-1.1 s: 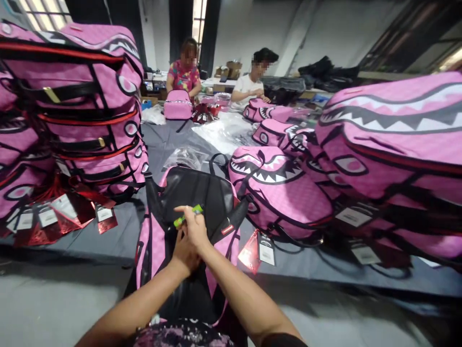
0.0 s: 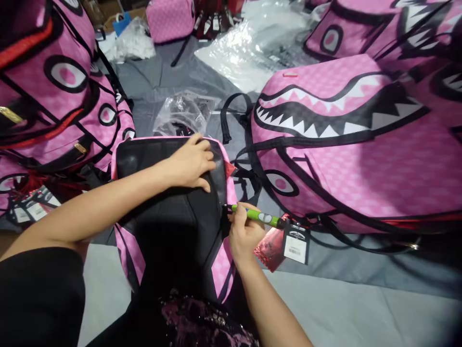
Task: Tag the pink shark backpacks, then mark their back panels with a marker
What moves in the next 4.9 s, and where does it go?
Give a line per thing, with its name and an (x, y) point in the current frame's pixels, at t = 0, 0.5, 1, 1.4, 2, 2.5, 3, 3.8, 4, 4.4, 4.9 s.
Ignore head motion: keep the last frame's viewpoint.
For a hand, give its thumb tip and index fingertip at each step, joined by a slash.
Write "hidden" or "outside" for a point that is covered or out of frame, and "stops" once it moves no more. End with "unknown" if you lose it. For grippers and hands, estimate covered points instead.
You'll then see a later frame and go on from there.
green marker pen: (254, 215) (248, 209) (250, 209) (252, 207) (252, 210) (255, 220) outside (199, 312) (211, 295) (219, 254) (208, 208)
pink shark backpack: (175, 217) (172, 208) (172, 205) (172, 201) (177, 207) (165, 247) (178, 335) (183, 303) (183, 289) (185, 280) (179, 272)
left hand: (214, 196)/(208, 177) (215, 210)/(211, 202) (215, 208)/(211, 202) (218, 207)/(211, 203) (218, 206)/(213, 202) (214, 213)/(205, 209) (212, 299)/(202, 286) (185, 231)/(198, 186) (182, 234)/(200, 187) (187, 220)/(196, 186) (186, 224)/(196, 184)
right hand: (240, 205)/(237, 204) (228, 203)/(226, 206) (229, 202)/(227, 205) (231, 201)/(227, 207) (231, 202)/(228, 208) (234, 211)/(232, 205) (255, 311)/(248, 299) (191, 285)/(179, 287) (194, 275)/(191, 258) (205, 244)/(203, 234) (192, 220)/(196, 192)

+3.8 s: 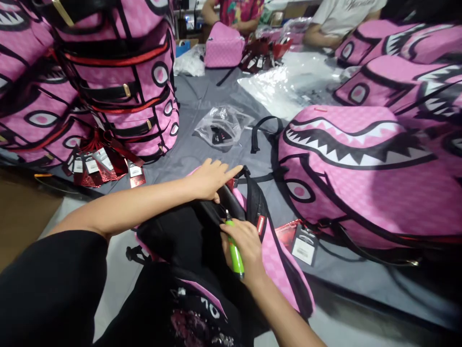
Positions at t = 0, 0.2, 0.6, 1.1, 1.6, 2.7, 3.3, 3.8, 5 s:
green marker pen: (235, 249) (247, 237) (254, 216) (240, 191) (243, 186) (251, 191) (230, 203) (231, 206) (215, 216)
pink shark backpack: (217, 246) (217, 237) (214, 235) (209, 232) (218, 231) (216, 234) (213, 232) (212, 233) (214, 246)
left hand: (220, 201)/(242, 167) (216, 204)/(246, 166) (223, 195)/(239, 168) (218, 199)/(236, 168) (222, 191)/(233, 170) (210, 188)/(228, 168) (212, 187)/(227, 169) (213, 188)/(226, 169) (184, 194)/(212, 166)
right hand: (227, 233)/(222, 228) (232, 225)/(233, 211) (241, 209)/(241, 201) (222, 199)/(232, 176) (228, 200)/(234, 176) (240, 202)/(248, 172) (226, 202)/(218, 198) (225, 204)/(217, 200) (213, 222)/(214, 200)

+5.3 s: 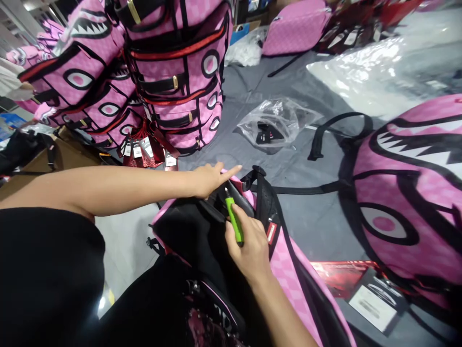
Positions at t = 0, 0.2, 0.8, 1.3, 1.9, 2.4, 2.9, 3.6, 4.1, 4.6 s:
green marker pen: (234, 219) (232, 217) (218, 206) (215, 203) (217, 203) (215, 201) (216, 200) (215, 200) (262, 172) (299, 151)
pink shark backpack: (235, 258) (233, 255) (229, 242) (231, 242) (231, 241) (229, 237) (230, 236) (223, 233) (211, 202) (212, 199)
left hand: (204, 195)/(240, 167) (207, 190)/(238, 169) (205, 185)/(236, 168) (206, 185)/(236, 168) (205, 184)/(236, 168) (206, 185)/(237, 168) (206, 184)/(237, 168) (208, 186)/(236, 168) (202, 186)/(235, 168) (203, 186)/(236, 167)
right hand: (230, 223)/(231, 204) (231, 223)/(228, 204) (214, 208)/(208, 199) (215, 204)/(210, 195) (216, 201)/(211, 192) (215, 201)/(210, 192) (215, 201)/(210, 192) (214, 200)/(208, 192) (264, 135)/(265, 131) (270, 135)/(269, 140)

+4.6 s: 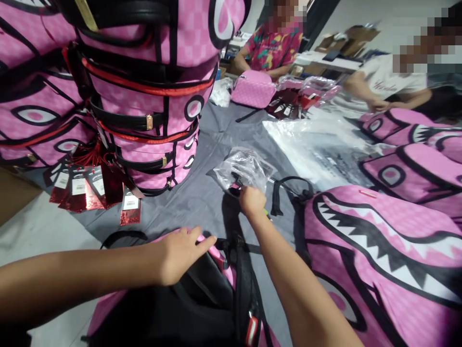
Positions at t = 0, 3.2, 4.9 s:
green marker pen: (266, 213) hidden outside
pink shark backpack: (386, 265) (386, 265) (204, 330)
left hand: (172, 270)/(213, 239) (251, 187)/(243, 184) outside
right hand: (242, 190)/(239, 192) outside outside

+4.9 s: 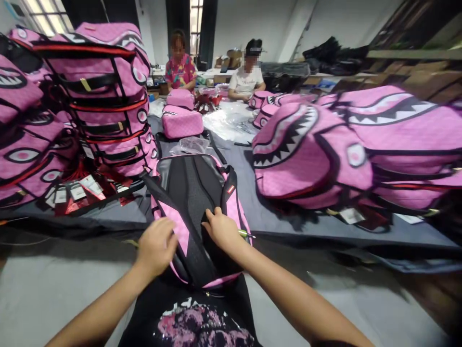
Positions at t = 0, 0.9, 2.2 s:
green marker pen: (245, 234) (260, 222) (251, 199)
pink shark backpack: (196, 220) (196, 206) (196, 204)
left hand: (184, 237)/(184, 221) (240, 214)/(239, 207) (219, 179)/(206, 171)
right hand: (206, 220)/(209, 212) (251, 200)/(251, 193) (241, 191)/(241, 195)

